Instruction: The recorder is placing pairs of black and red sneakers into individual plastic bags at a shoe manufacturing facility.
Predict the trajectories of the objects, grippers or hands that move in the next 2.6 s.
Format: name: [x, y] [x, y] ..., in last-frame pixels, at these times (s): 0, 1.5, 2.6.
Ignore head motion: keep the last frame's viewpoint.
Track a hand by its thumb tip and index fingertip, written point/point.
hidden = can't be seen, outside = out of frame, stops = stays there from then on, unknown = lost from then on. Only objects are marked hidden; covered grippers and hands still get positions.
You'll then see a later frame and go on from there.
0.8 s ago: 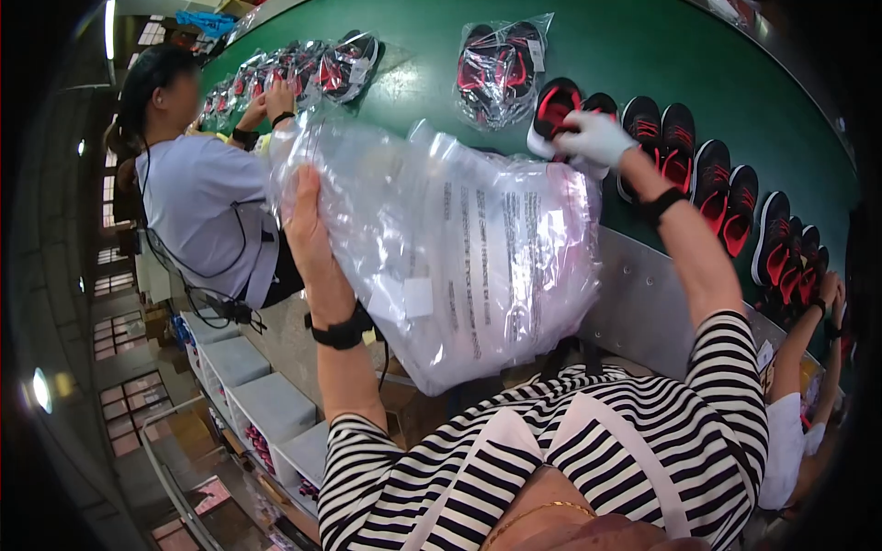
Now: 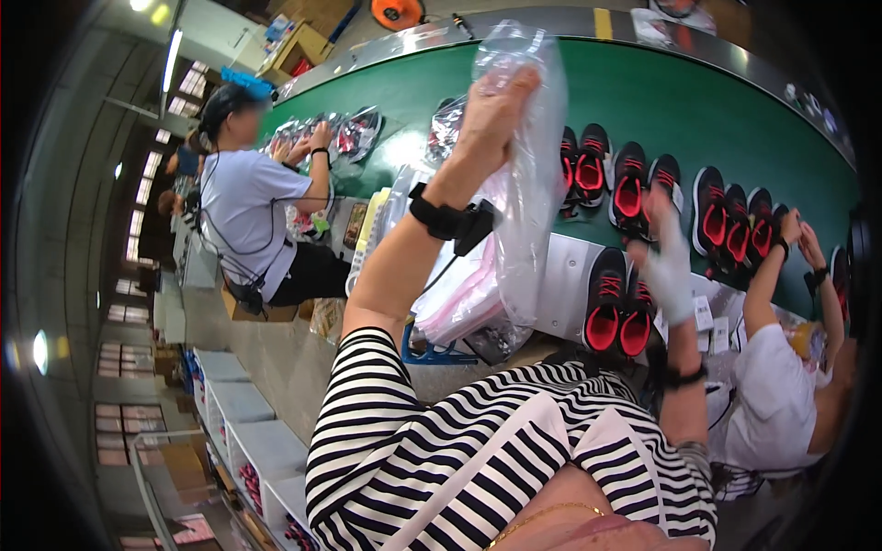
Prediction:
clear plastic bag: [528, 168] [567, 225] [445, 160]
left hand: [534, 71]/[540, 77] [548, 155]/[556, 174] [412, 125]/[406, 116]
right hand: [632, 249]/[653, 195] [585, 202]/[589, 212] [503, 137]/[495, 122]

